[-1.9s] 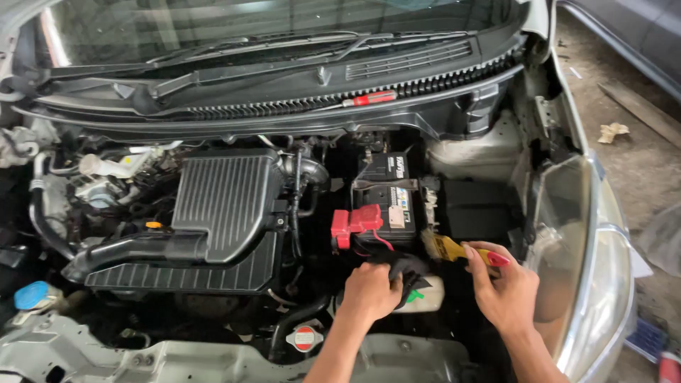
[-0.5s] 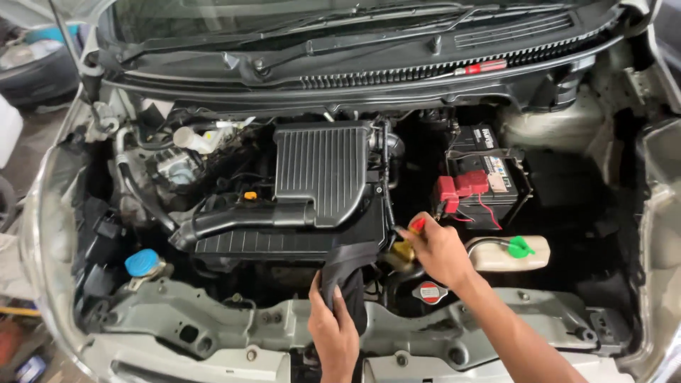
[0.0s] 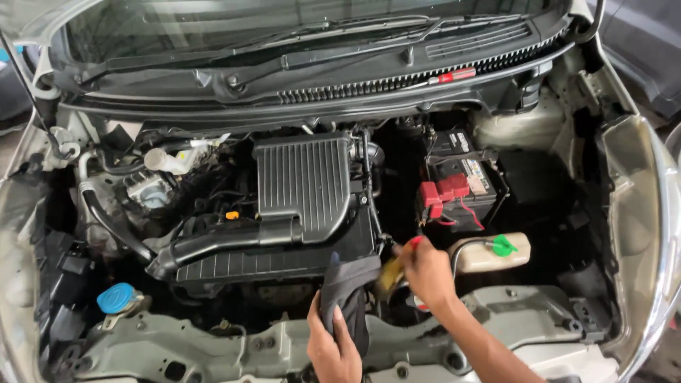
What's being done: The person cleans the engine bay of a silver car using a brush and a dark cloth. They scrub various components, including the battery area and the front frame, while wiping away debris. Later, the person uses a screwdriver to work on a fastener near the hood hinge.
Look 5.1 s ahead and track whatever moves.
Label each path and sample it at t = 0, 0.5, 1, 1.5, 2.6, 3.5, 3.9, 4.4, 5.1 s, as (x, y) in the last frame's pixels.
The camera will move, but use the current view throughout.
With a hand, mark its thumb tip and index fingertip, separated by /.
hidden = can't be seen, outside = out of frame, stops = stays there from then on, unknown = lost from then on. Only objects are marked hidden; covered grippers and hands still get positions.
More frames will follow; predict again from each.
yellow paintbrush with red handle tip: (398, 265) (418, 260) (436, 249) (408, 242) (455, 233) (495, 243) (489, 243) (484, 247) (468, 254)
dark cloth: (348, 290) (338, 288) (347, 284) (349, 287) (395, 215) (390, 236) (407, 248) (434, 266) (414, 261)
left hand: (335, 311)/(318, 295) (327, 307)/(313, 296) (336, 302)/(322, 289) (338, 305)/(323, 296) (393, 235)/(389, 214) (396, 248)/(399, 254) (431, 264)/(410, 242) (431, 271)/(437, 256) (427, 276)/(426, 252)
right hand: (401, 249)/(415, 255) (416, 245)/(434, 251) (431, 239)/(437, 244) (413, 233)/(411, 238) (466, 229)/(462, 228) (514, 243)/(510, 242) (510, 243)/(505, 239) (502, 249)/(498, 246) (479, 259)/(480, 254)

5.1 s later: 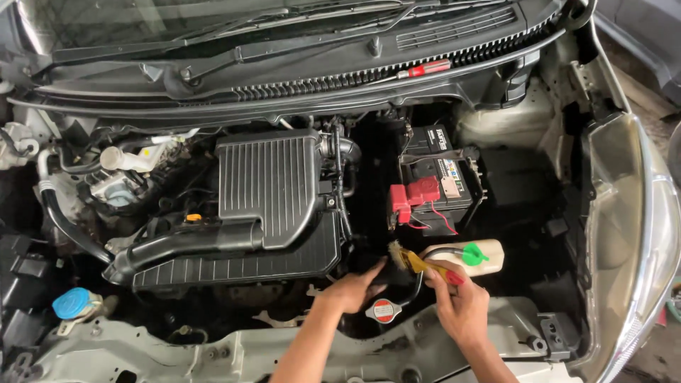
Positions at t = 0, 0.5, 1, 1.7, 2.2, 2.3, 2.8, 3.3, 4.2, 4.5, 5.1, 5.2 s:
yellow paintbrush with red handle tip: (421, 266) (411, 269) (410, 271) (443, 295) (501, 258) (474, 272) (577, 263) (563, 267) (421, 304) (401, 318) (483, 295) (467, 307)
dark cloth: (372, 268) (370, 280) (347, 287) (361, 262) (363, 276) (378, 273) (465, 241) (443, 250) (318, 311) (324, 311) (402, 318) (397, 308)
left hand: (384, 286)/(387, 258) (365, 300)/(359, 277) (356, 315)/(355, 295) (339, 290)/(343, 268) (355, 295)/(345, 261) (368, 296)/(355, 266) (506, 268)/(482, 237) (446, 263)/(427, 244) (302, 324)/(269, 298) (317, 326)/(286, 296) (395, 329)/(379, 288) (407, 317)/(383, 281)
right hand: (432, 273)/(434, 266) (413, 282)/(418, 269) (413, 281)/(413, 273) (463, 281)/(456, 282) (518, 250)/(516, 257) (498, 266)/(494, 268) (595, 269)/(593, 263) (585, 270)/(580, 268) (435, 293)/(439, 322) (410, 296)/(421, 319) (503, 288)/(499, 292) (492, 305)/(487, 303)

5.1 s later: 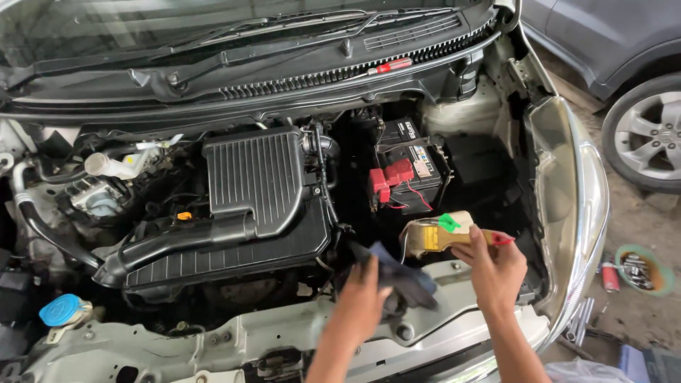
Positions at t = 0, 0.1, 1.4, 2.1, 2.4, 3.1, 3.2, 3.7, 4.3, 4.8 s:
yellow paintbrush with red handle tip: (458, 238) (446, 251) (535, 283) (533, 244) (521, 249) (540, 272) (547, 254) (576, 256) (600, 315) (601, 343)
dark cloth: (392, 276) (387, 272) (468, 293) (485, 295) (481, 298) (482, 303) (481, 304) (482, 316) stops
left hand: (386, 286)/(369, 252) (396, 279)/(371, 249) (470, 312)/(480, 273) (484, 310)/(474, 290) (482, 308)/(468, 290) (478, 312)/(470, 293) (475, 315)/(469, 295) (468, 328)/(468, 309) (467, 326)/(468, 307) (458, 318)/(459, 302)
right hand: (472, 228)/(470, 235) (465, 244)/(462, 246) (549, 294)/(546, 281) (528, 241)/(538, 245) (524, 254)/(527, 244) (545, 266)/(542, 262) (551, 252)/(548, 249) (581, 251)/(579, 249) (613, 324)/(598, 319) (615, 366)/(606, 342)

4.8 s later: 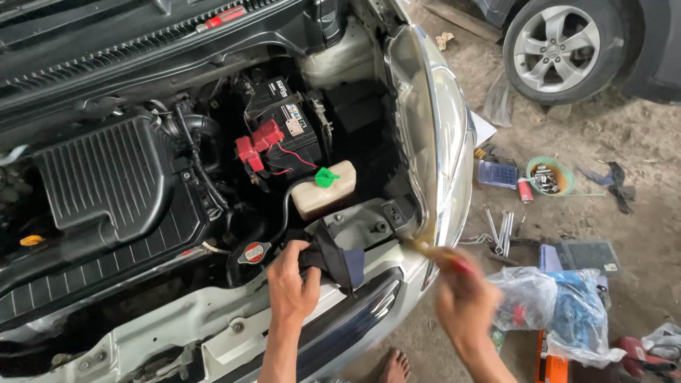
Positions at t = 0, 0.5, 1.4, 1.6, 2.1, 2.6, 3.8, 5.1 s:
yellow paintbrush with red handle tip: (433, 253) (389, 253) (357, 197) (358, 197) (444, 181) (467, 186) (476, 196) (413, 206)
dark cloth: (332, 256) (309, 260) (312, 260) (312, 259) (387, 215) (403, 226) (421, 245) (361, 248)
left hand: (308, 267)/(308, 251) (286, 269)/(286, 252) (286, 267)/(292, 251) (286, 265)/(291, 251) (394, 203)/(382, 189) (411, 233)/(403, 201) (440, 268)/(435, 226) (374, 273)/(354, 232)
right hand: (448, 271)/(434, 251) (394, 270)/(386, 254) (362, 181)/(372, 197) (364, 181)/(370, 193) (477, 170)/(472, 173) (502, 177)/(490, 181) (517, 185)/(508, 195) (445, 191)/(436, 196)

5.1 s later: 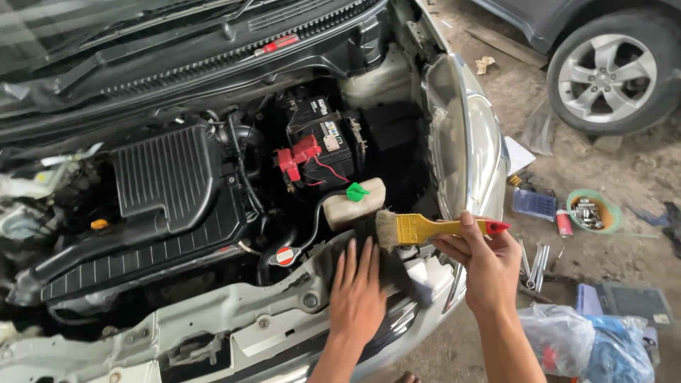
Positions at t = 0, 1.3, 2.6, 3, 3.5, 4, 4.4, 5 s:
yellow paintbrush with red handle tip: (434, 228) (273, 263) (289, 299) (279, 268) (278, 266) (366, 263) (372, 259) (354, 262)
dark cloth: (381, 263) (243, 286) (245, 304) (246, 301) (227, 307) (341, 273) (324, 277) (282, 292)
left hand: (392, 288)/(376, 247) (249, 308)/(242, 276) (234, 317)/(238, 291) (232, 320)/(233, 293) (205, 316)/(211, 292) (346, 280)/(328, 235) (329, 292)/(315, 261) (282, 321)/(280, 287)
right hand: (465, 216)/(457, 220) (273, 260)/(277, 265) (295, 289)/(314, 318) (303, 277)/(268, 266) (278, 271)/(273, 260) (384, 256)/(386, 253) (395, 252)/(393, 252) (377, 255)/(378, 258)

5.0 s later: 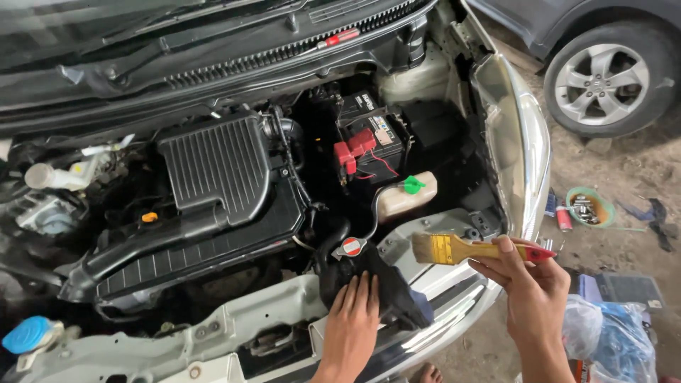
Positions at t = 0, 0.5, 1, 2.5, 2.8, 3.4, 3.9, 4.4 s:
yellow paintbrush with red handle tip: (475, 250) (445, 273) (412, 298) (282, 308) (260, 304) (246, 288) (291, 290) (287, 313)
dark cloth: (375, 283) (355, 292) (344, 306) (248, 343) (237, 343) (201, 319) (211, 331) (213, 327)
left hand: (377, 311)/(374, 278) (360, 313)/(355, 281) (352, 320)/(350, 291) (231, 362)/(226, 332) (222, 364)/(220, 333) (192, 351)/(187, 323) (202, 361)/(197, 329) (207, 359)/(204, 330)
right hand: (505, 242)/(498, 245) (475, 267)/(469, 265) (439, 295)/(435, 294) (281, 297)/(303, 313) (266, 285)/(282, 313) (253, 288)/(248, 283) (296, 291)/(298, 291) (296, 320)/(287, 308)

